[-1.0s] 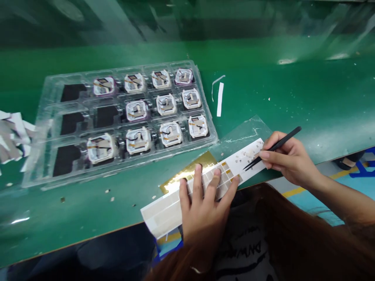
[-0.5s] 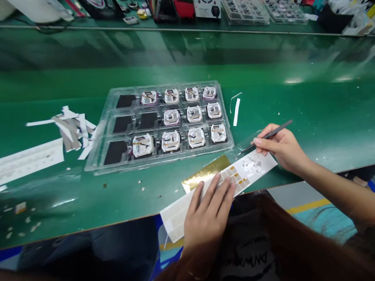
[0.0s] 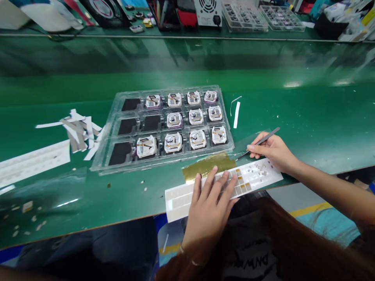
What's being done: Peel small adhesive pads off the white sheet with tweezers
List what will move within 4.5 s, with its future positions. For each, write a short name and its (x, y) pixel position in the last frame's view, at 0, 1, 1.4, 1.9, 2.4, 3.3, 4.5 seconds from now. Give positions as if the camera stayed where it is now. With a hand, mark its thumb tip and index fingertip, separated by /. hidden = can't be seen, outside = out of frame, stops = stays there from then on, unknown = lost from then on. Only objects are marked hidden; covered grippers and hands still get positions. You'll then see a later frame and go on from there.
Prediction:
black tweezers: (258, 143) (257, 142) (255, 143) (253, 144) (256, 147) (261, 151) (260, 152)
white adhesive pad sheet: (224, 188) (224, 188) (225, 187) (228, 187) (236, 179) (220, 188) (216, 190)
left hand: (235, 197)/(237, 180) (237, 196)/(238, 180) (237, 196)/(238, 179) (240, 199)/(239, 181) (250, 192)/(243, 175) (241, 194)/(240, 182) (241, 197)/(239, 182)

